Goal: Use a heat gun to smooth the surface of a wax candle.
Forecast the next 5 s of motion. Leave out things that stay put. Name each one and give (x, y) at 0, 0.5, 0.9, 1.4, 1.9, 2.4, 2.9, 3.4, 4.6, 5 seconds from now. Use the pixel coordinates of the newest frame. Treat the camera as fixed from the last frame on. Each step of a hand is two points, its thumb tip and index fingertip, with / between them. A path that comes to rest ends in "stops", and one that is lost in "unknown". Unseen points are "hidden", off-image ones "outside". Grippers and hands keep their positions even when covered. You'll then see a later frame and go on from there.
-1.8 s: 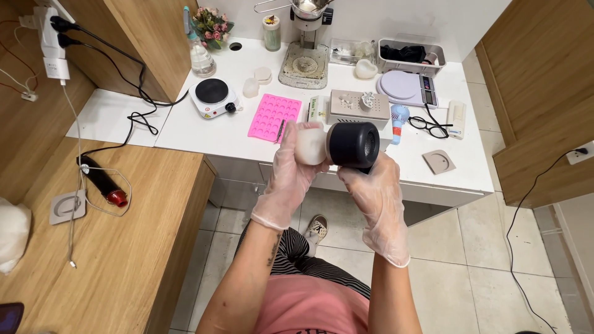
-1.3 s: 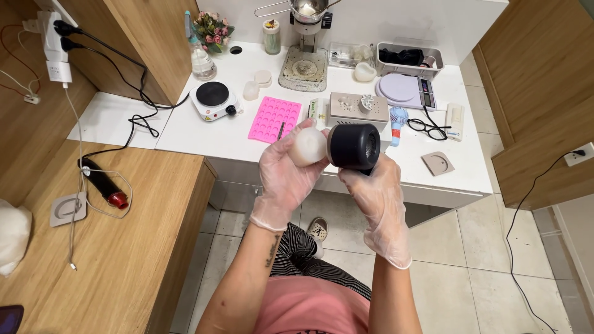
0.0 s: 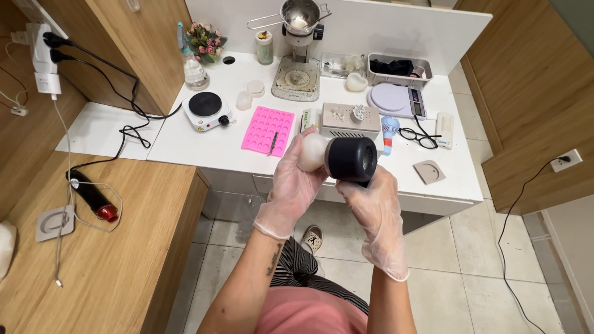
black handheld blower: (351, 160) (353, 159) (356, 159) (359, 161) (368, 154) (357, 154) (346, 157) (352, 162) (334, 165) (340, 164)
translucent white candle mold: (313, 152) (314, 157) (318, 162) (319, 159) (320, 154) (313, 156) (302, 160) (307, 162) (294, 163) (293, 161)
left hand: (294, 136)/(312, 128) (297, 140)/(316, 134) (303, 141)/(321, 135) (306, 140)/(324, 138) (306, 136)/(324, 133) (298, 137)/(318, 135) (284, 142)/(307, 139) (285, 141)/(317, 146) (273, 142)/(298, 135) (264, 141)/(293, 143)
right hand: (343, 184)/(345, 175) (344, 185)/(347, 178) (349, 185)/(351, 179) (351, 187)/(352, 180) (356, 181)/(357, 176) (348, 181)/(350, 177) (338, 184)/(338, 179) (344, 190)/(345, 180) (328, 193)/(332, 184) (333, 190)/(338, 182)

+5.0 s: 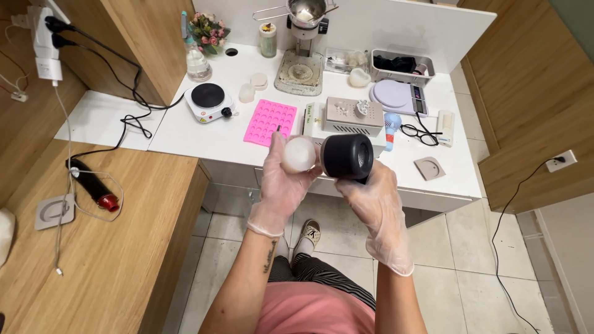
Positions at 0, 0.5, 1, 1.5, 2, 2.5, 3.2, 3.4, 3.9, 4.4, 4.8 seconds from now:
black handheld blower: (346, 158) (351, 159) (362, 158) (350, 162) (364, 151) (367, 157) (370, 156) (351, 160) (366, 157) (360, 159) (354, 160)
translucent white candle mold: (299, 154) (309, 156) (309, 151) (313, 153) stops
left hand: (271, 133)/(298, 136) (289, 137)/(311, 137) (290, 138)/(315, 134) (296, 139)/(315, 134) stops
right hand: (339, 184)/(344, 176) (343, 186)/(346, 177) (353, 186)/(351, 174) (343, 189)/(338, 178) (350, 181)/(348, 172) (354, 184)/(354, 176) (356, 184)/(358, 175) (346, 187)/(349, 179) (352, 184)/(354, 174) (350, 184)/(353, 177) (346, 186)/(350, 178)

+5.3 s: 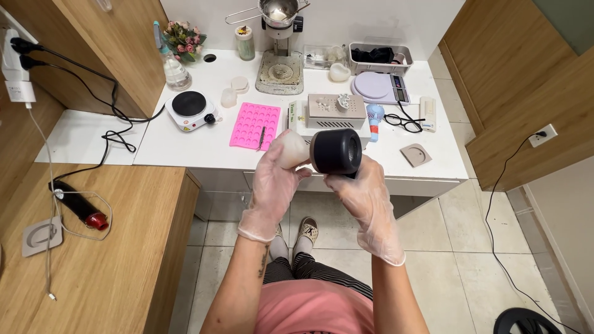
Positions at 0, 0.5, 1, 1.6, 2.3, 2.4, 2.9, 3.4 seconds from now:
translucent white candle mold: (292, 148) (294, 149) (288, 160) stops
left hand: (275, 142)/(293, 129) (287, 153)/(289, 131) (265, 137)/(295, 144) (273, 137)/(291, 130) (273, 138)/(296, 137) stops

